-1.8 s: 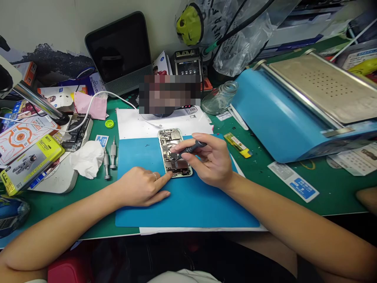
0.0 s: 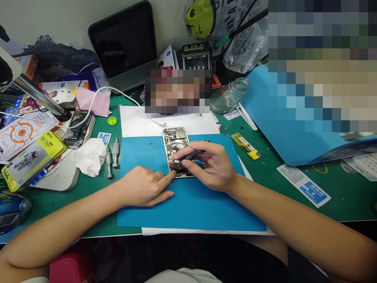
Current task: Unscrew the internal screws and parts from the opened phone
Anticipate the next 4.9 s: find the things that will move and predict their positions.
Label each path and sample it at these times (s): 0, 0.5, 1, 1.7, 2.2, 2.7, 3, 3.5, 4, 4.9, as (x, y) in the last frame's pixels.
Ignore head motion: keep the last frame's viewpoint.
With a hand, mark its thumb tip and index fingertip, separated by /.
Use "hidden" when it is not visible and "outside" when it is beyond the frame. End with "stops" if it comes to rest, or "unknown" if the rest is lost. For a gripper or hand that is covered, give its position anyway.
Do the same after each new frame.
dark grey precision screwdriver: (190, 156) (190, 157) (190, 157) (185, 164) stops
right hand: (184, 164)/(188, 146) (184, 165)/(187, 145) (185, 164)/(187, 146) (183, 169)/(188, 157) (183, 165)/(192, 152) (184, 166)/(191, 154) (182, 168)/(190, 156) (183, 166)/(192, 152) (186, 165)/(189, 155) (182, 169)/(190, 158)

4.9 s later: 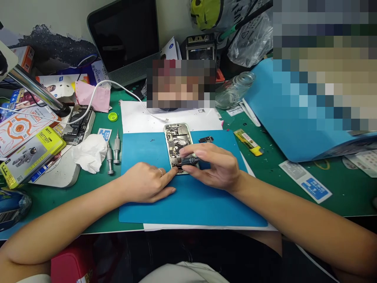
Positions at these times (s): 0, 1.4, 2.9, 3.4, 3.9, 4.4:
dark grey precision screwdriver: (190, 160) (195, 154) (190, 159) (190, 159) (189, 160) (197, 151)
right hand: (185, 165)/(195, 153) (189, 160)/(201, 140) (188, 161)/(193, 147) (185, 163)/(194, 149) (187, 162)/(193, 149) (188, 159)/(199, 138)

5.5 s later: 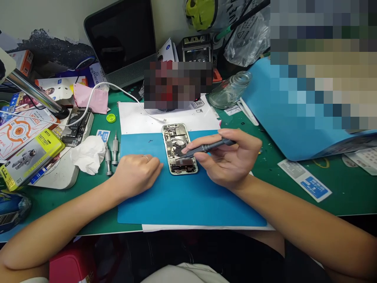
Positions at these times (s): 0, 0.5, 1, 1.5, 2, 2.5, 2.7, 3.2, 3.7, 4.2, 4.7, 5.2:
dark grey precision screwdriver: (205, 148) (206, 142) (204, 142) (196, 149) (193, 144) (196, 141) (197, 141) (197, 141) (200, 141) (203, 137) stops
small silver metal bracket: hidden hidden hidden hidden hidden hidden hidden hidden (174, 160) (152, 148) (131, 137) (129, 143)
left hand: (161, 164)/(150, 170) (148, 155)/(138, 163) (167, 193)/(158, 195) (172, 187)/(173, 168) (172, 186)/(170, 165) (175, 189)/(181, 169) (176, 189)/(179, 168) (176, 188)/(178, 166) (175, 187)/(177, 166) (136, 147)/(134, 144) (129, 143)/(130, 142) (167, 225)/(167, 210)
right hand: (193, 156)/(220, 135) (195, 149)/(221, 129) (193, 149)/(215, 128) (186, 157)/(196, 137) (183, 153)/(191, 132) (186, 150)/(196, 129) (186, 151)/(198, 128) (187, 151)/(199, 128) (191, 148)/(207, 125) (194, 142)/(211, 120) (195, 142)/(212, 119) (192, 147)/(199, 120)

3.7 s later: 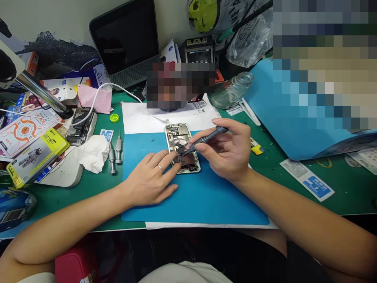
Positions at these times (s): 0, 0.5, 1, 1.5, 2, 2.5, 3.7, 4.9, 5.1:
dark grey precision screwdriver: (204, 140) (206, 137) (208, 134) (206, 136) (199, 150) (197, 157) (203, 165) stops
small silver metal bracket: (177, 160) (155, 147) (135, 136) (133, 142) stops
left hand: (178, 185)/(180, 165) (140, 146)/(138, 143) (134, 142)/(134, 142) (170, 222)/(171, 208) (186, 192)/(177, 174) (189, 193)/(181, 173) (192, 194)/(182, 173) stops
right hand: (195, 147)/(211, 124) (197, 142)/(214, 119) (198, 141)/(216, 118) (196, 146)/(203, 120) (193, 162)/(190, 137) (194, 164)/(195, 145) (195, 167)/(199, 155) (189, 168)/(204, 158) (191, 167)/(204, 156)

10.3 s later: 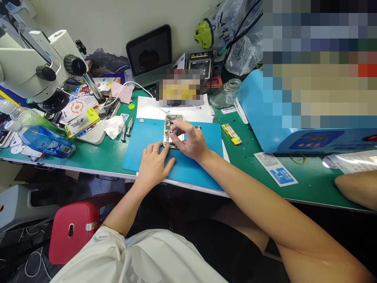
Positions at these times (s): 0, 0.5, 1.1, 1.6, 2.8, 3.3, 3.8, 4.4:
dark grey precision screwdriver: (176, 131) (177, 131) (177, 131) (175, 127) (187, 121) stops
left hand: (175, 158)/(170, 144) (175, 158)/(170, 145) (175, 158)/(170, 144) (175, 158)/(170, 145) (173, 157)/(169, 143) (172, 141)/(170, 142) (170, 143)/(169, 144) (145, 144)/(145, 145)
right hand: (172, 135)/(172, 122) (173, 134)/(174, 121) (173, 134)/(174, 122) (172, 135)/(175, 121) (181, 125)/(190, 106) (178, 126)/(185, 108) (180, 126)/(186, 108) (181, 125)/(188, 107)

